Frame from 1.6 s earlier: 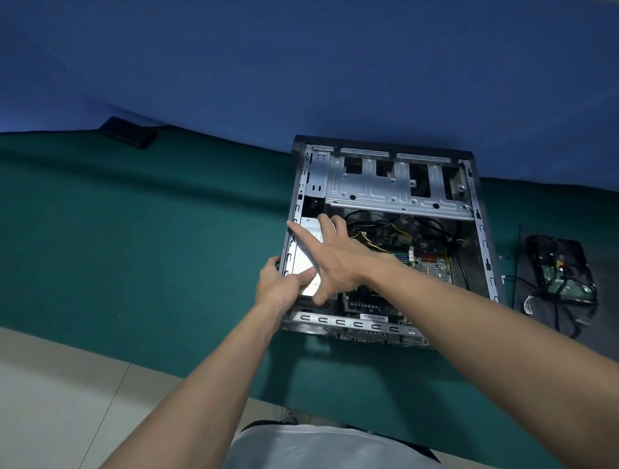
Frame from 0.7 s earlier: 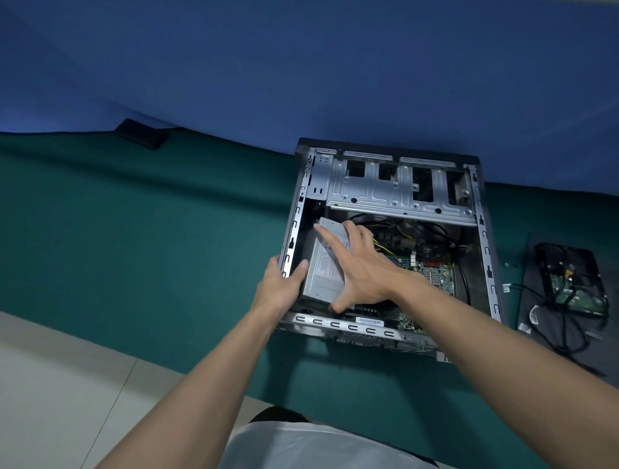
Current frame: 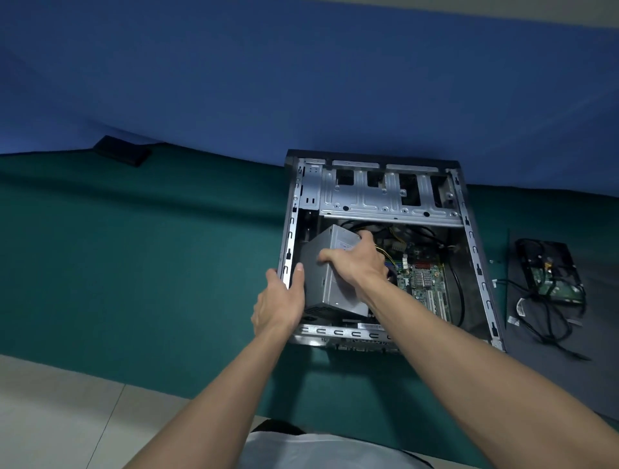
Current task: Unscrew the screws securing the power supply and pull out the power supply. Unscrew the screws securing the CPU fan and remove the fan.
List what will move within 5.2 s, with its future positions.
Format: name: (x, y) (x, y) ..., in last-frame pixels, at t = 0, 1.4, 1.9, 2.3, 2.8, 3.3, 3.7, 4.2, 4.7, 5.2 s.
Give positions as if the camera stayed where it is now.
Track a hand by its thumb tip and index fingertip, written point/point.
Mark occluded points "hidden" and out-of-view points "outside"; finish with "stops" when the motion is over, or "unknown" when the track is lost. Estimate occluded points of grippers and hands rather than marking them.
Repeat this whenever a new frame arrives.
gray metal power supply: (334, 272) (558, 238) (591, 261) outside outside outside outside outside outside outside
yellow-handled screwdriver: hidden (469, 336) (469, 336) (469, 336) (469, 336) (469, 336) (469, 336) (469, 336) (465, 328) (491, 293)
left hand: (297, 264)/(272, 272) (607, 186)/(587, 220) outside outside outside outside (618, 300)/outside (615, 316)/outside (466, 311)/(434, 302) (459, 312)/(428, 291)
right hand: (317, 253)/(358, 233) outside outside outside outside outside outside outside (489, 328)/(485, 328) (502, 301)/(502, 303)

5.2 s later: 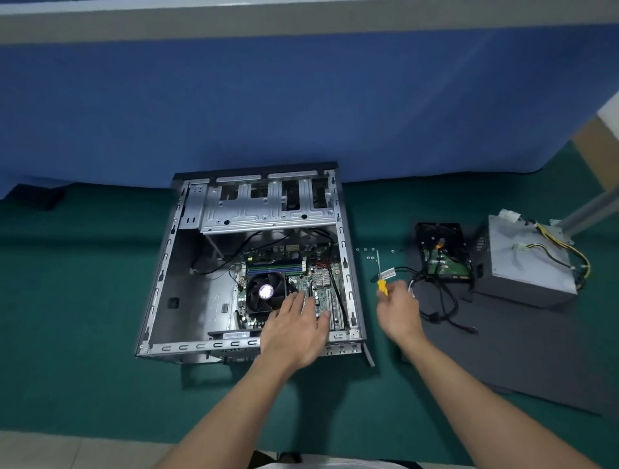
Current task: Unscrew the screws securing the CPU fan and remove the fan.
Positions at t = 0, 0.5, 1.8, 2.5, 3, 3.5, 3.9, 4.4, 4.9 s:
yellow-handled screwdriver: (382, 283) (325, 261) (305, 261) hidden hidden (294, 266) (295, 263) (298, 264) (301, 265)
left hand: (326, 308)/(310, 291) (285, 304)/(266, 265) (298, 297)/(278, 280) (300, 297)/(281, 279) (301, 301)/(286, 279) (291, 311)/(290, 255) (295, 308)/(287, 264) stops
right hand: (381, 290)/(385, 292) (318, 258)/(322, 256) (296, 243)/(306, 249) (271, 244)/(293, 247) (275, 259)/(274, 266) (291, 254)/(291, 259) (293, 255)/(295, 258) (265, 257)/(284, 258) (279, 252)/(283, 254)

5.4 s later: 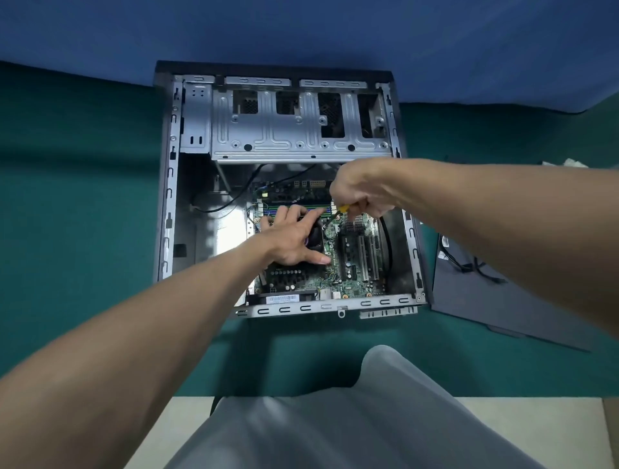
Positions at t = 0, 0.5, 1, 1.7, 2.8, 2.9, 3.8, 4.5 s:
right hand: (346, 197)/(347, 205) (313, 202)/(334, 204) (328, 207)/(343, 209) (334, 209)/(343, 212) (335, 191)/(340, 207) (344, 199)/(344, 213) (339, 211)/(338, 219) (344, 208)/(344, 219)

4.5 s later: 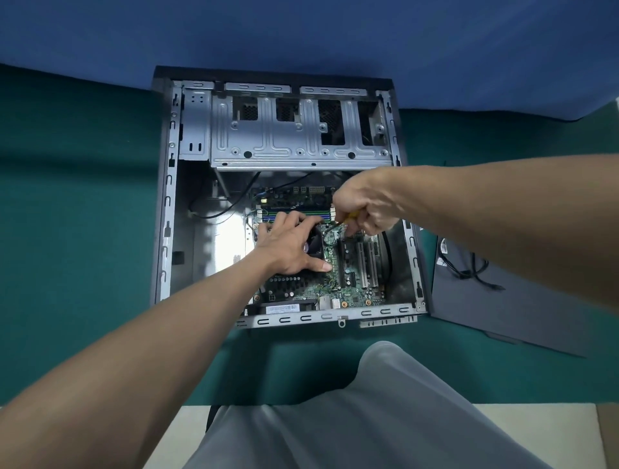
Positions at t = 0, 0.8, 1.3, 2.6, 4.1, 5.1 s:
yellow-handled screwdriver: (348, 218) (350, 216) (352, 217) (333, 220) (339, 212) (332, 223)
right hand: (344, 216)/(344, 227) (351, 207)/(349, 214) (351, 224)/(354, 223) (334, 201)/(348, 209) (343, 198)/(338, 214) (343, 211)/(348, 216)

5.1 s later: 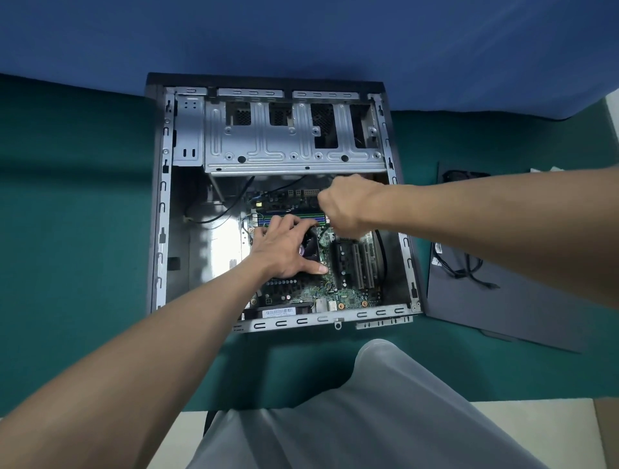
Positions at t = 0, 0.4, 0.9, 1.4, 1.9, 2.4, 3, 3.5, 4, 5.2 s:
right hand: (337, 213)/(342, 218) (320, 205)/(335, 216) (320, 215)/(322, 207) (338, 208)/(344, 217) (322, 205)/(335, 213) (328, 220)/(343, 222) (332, 216)/(340, 216) (335, 216)/(338, 228) (319, 211)/(332, 216) (329, 217)/(334, 216)

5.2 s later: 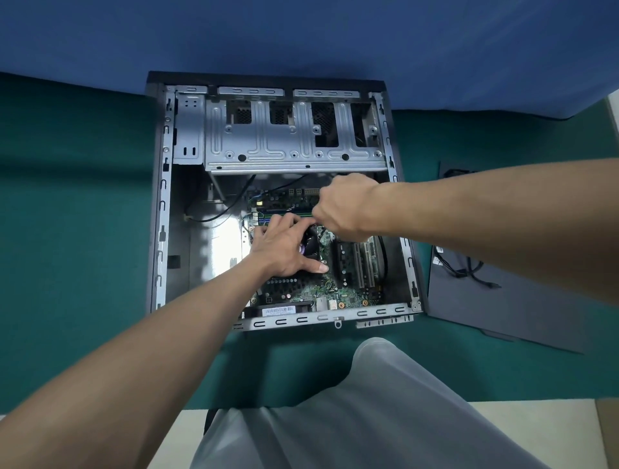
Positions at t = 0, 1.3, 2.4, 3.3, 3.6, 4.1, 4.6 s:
right hand: (329, 216)/(334, 215) (339, 209)/(337, 221) (320, 216)/(329, 215) (314, 216)/(330, 210) (330, 201)/(331, 213) (320, 225)/(333, 222) (339, 224)/(334, 220)

